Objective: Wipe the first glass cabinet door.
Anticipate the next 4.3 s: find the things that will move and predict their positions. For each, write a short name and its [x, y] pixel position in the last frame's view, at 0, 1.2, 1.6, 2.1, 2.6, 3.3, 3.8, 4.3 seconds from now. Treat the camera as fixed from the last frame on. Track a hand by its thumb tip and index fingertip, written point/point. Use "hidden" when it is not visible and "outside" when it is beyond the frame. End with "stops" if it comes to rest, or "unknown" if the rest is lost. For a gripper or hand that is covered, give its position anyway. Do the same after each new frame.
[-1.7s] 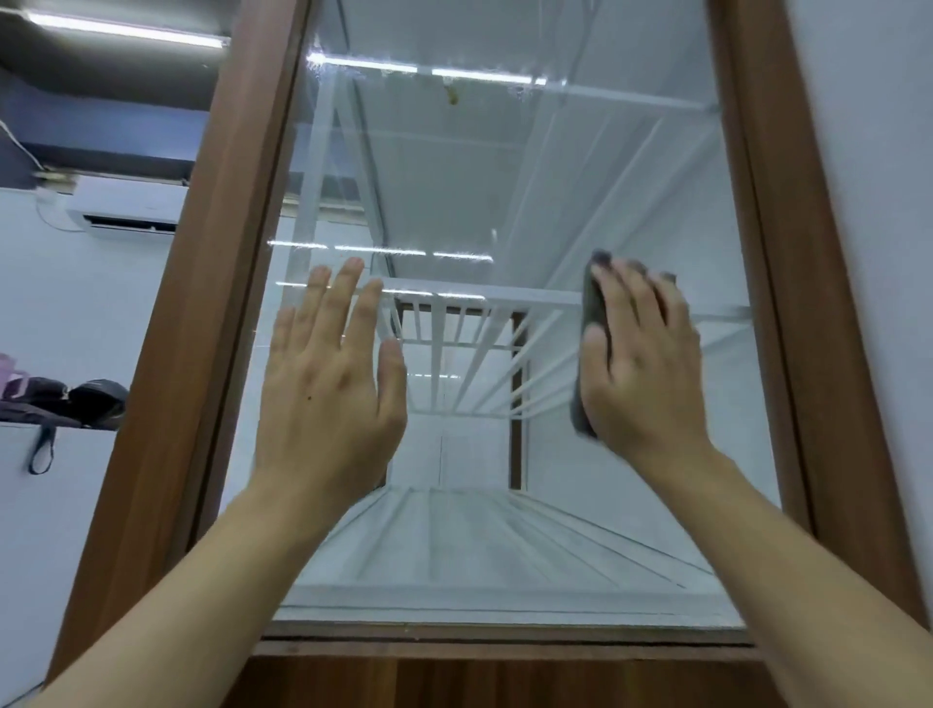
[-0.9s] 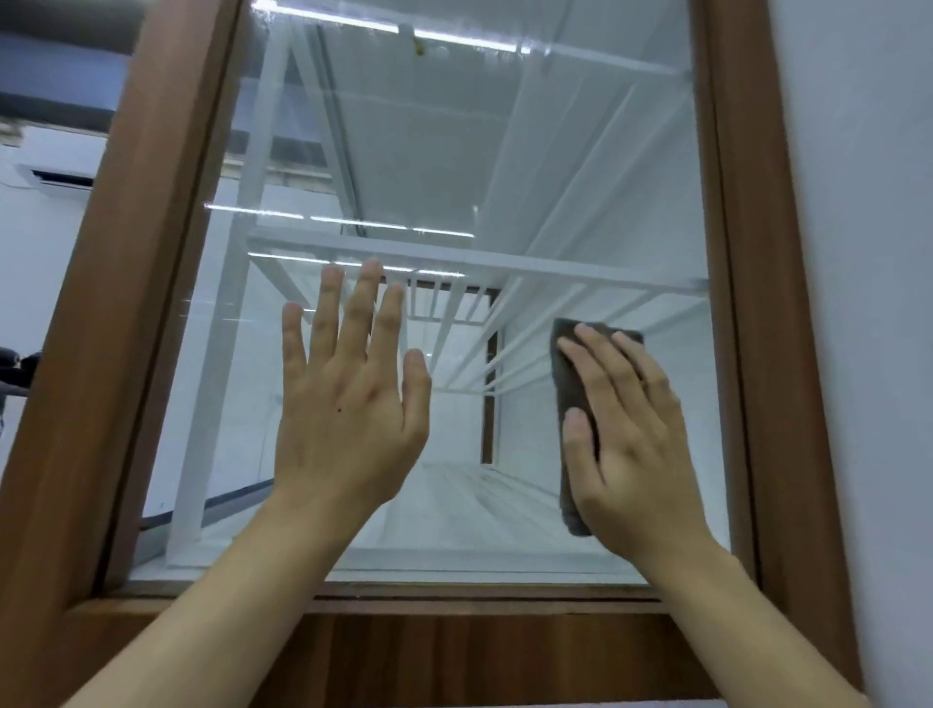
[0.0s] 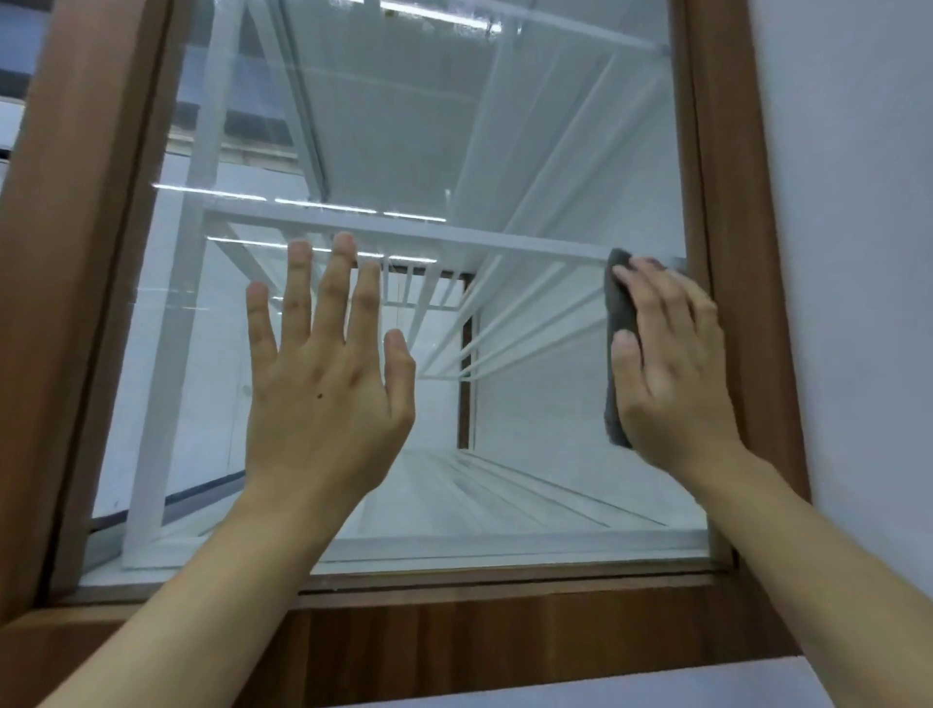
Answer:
dark gray cleaning cloth: [633, 343] [605, 414] [589, 423] [633, 389] [242, 265] [516, 258] [650, 366] [626, 456]
left hand: [391, 337]/[364, 255] [445, 337]/[412, 252] [446, 339]/[413, 253] [444, 333]/[414, 252] [119, 284]/[81, 191] [139, 285]/[75, 187] [379, 375]/[334, 282] [375, 371]/[327, 283]
right hand: [625, 331]/[623, 274] [588, 416]/[578, 341] [579, 424]/[567, 348] [625, 376]/[632, 312] [208, 262]/[216, 185] [510, 240]/[524, 185] [647, 355]/[653, 293] [616, 473]/[589, 403]

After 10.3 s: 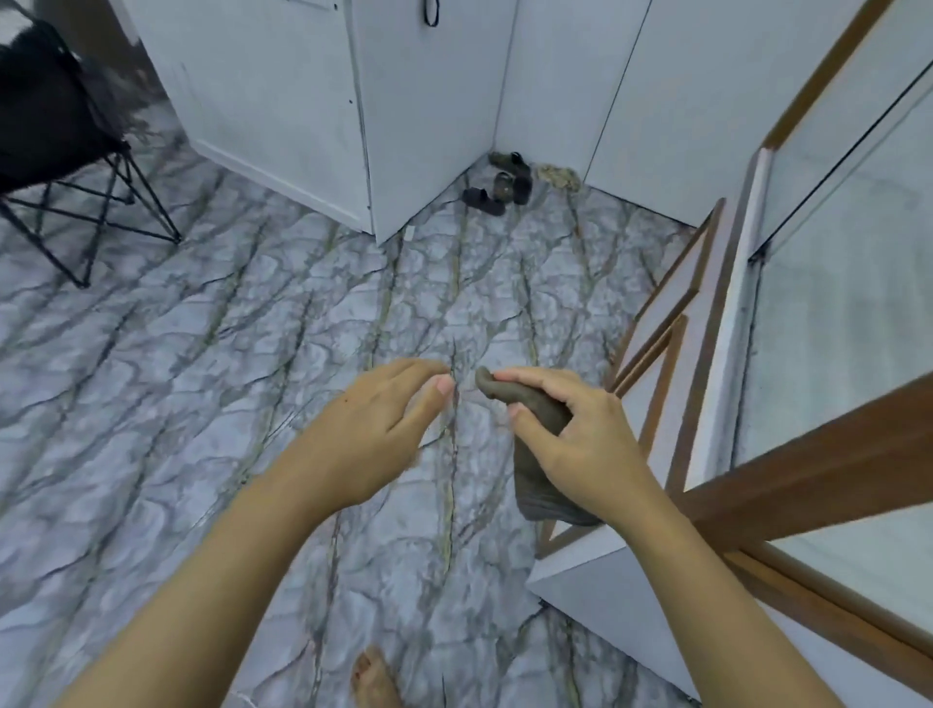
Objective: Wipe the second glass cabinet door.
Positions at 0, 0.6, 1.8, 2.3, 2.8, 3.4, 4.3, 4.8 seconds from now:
dark gray cleaning cloth: [544, 442] [690, 242] hidden hidden hidden outside hidden outside
left hand: [447, 380]/[458, 378] [666, 165]/[681, 167] outside outside outside outside outside unknown
right hand: [509, 407]/[492, 374] [691, 209]/[698, 179] unknown

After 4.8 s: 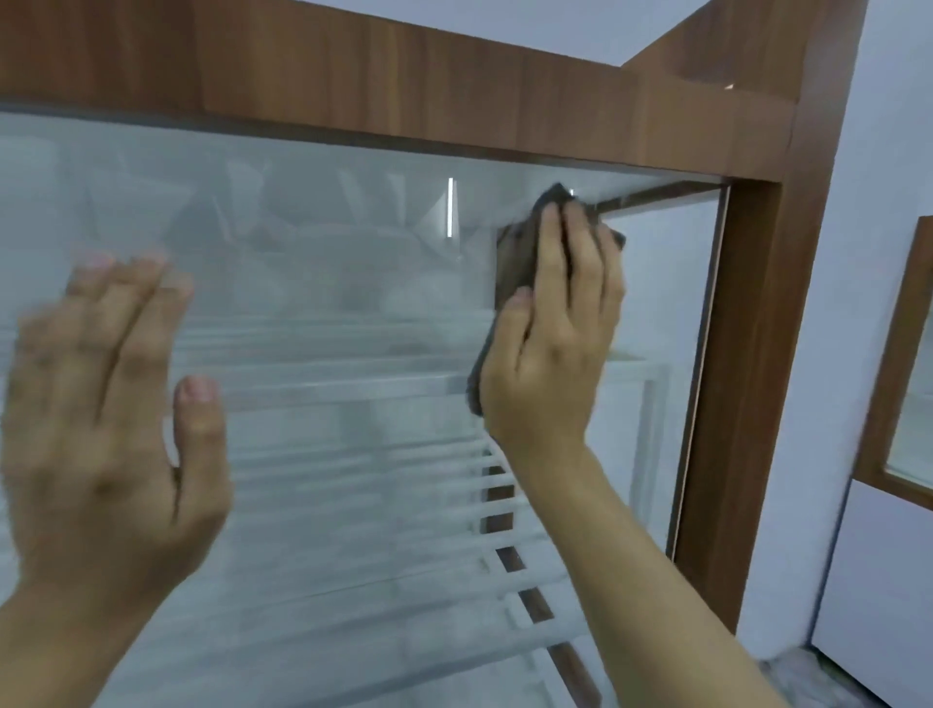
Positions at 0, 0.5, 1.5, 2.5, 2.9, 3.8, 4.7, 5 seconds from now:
dark gray cleaning cloth: [513, 337] [337, 373] [440, 355] [161, 299] [75, 278] outside outside outside

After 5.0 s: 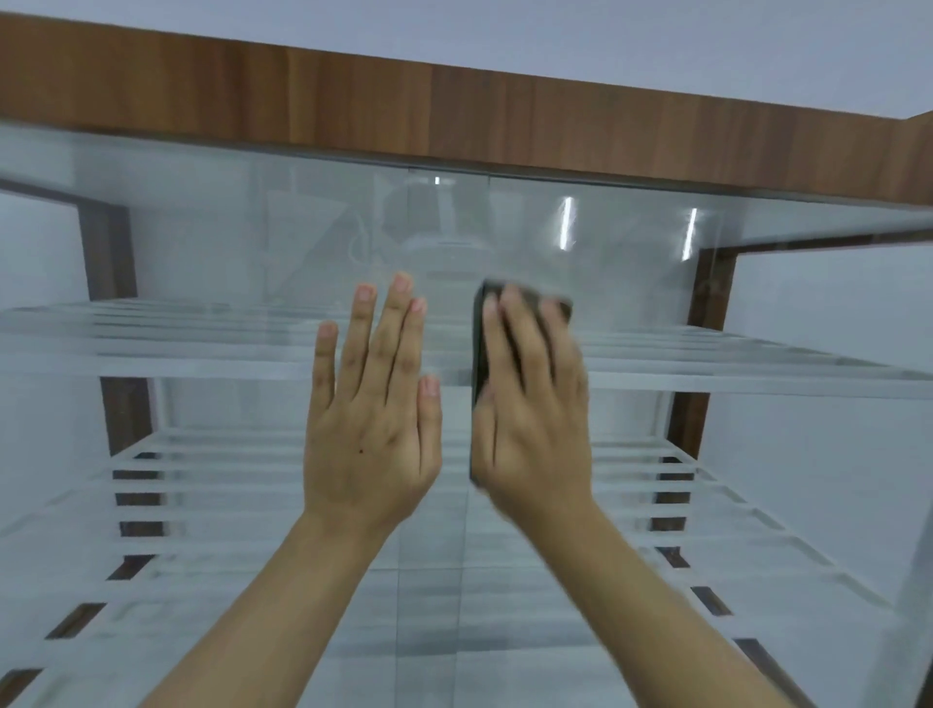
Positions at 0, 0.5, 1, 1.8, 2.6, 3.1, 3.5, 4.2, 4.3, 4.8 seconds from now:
dark gray cleaning cloth: [510, 365] [510, 484] [538, 518] [511, 554] [520, 499] [528, 541] [553, 503] [772, 499] [756, 455] [707, 479]
left hand: [416, 368]/[400, 291] [417, 369]/[401, 295] [415, 368]/[399, 293] [427, 502]/[412, 439] [429, 506]/[414, 441] [430, 504]/[414, 441] [425, 502]/[411, 439] [579, 528]/[570, 472] stops
right hand: [499, 382]/[510, 303] [495, 496]/[495, 425] [530, 526]/[526, 458] [508, 572]/[498, 504] [510, 510]/[522, 445] [524, 552]/[528, 487] [544, 525]/[544, 456] [773, 499]/[763, 438] [752, 459]/[741, 399] [697, 492]/[700, 428]

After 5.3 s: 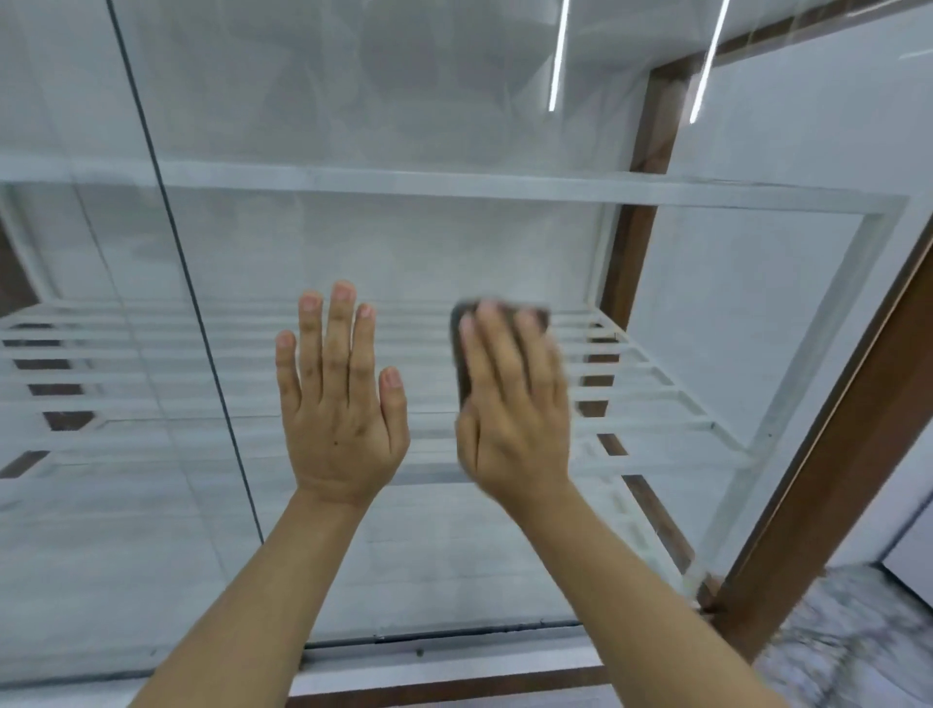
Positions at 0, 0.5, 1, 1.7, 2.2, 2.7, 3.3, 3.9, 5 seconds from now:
dark gray cleaning cloth: [493, 362] [562, 399] [685, 414] [748, 293] [719, 324] [731, 393] [802, 388] [777, 368] [722, 516]
left hand: [376, 363]/[348, 301] [381, 359]/[354, 304] [554, 347]/[541, 285] [557, 347]/[541, 288] [557, 347]/[541, 287] [556, 349]/[539, 290] [633, 414]/[637, 360] [634, 414]/[640, 362] [590, 533]/[574, 481]
right hand: [486, 382]/[486, 313] [555, 415]/[549, 353] [672, 421]/[675, 361] [735, 298]/[769, 236] [701, 333]/[726, 265] [721, 406]/[728, 345] [808, 382]/[822, 325] [773, 377]/[794, 319] [735, 529]/[759, 477]

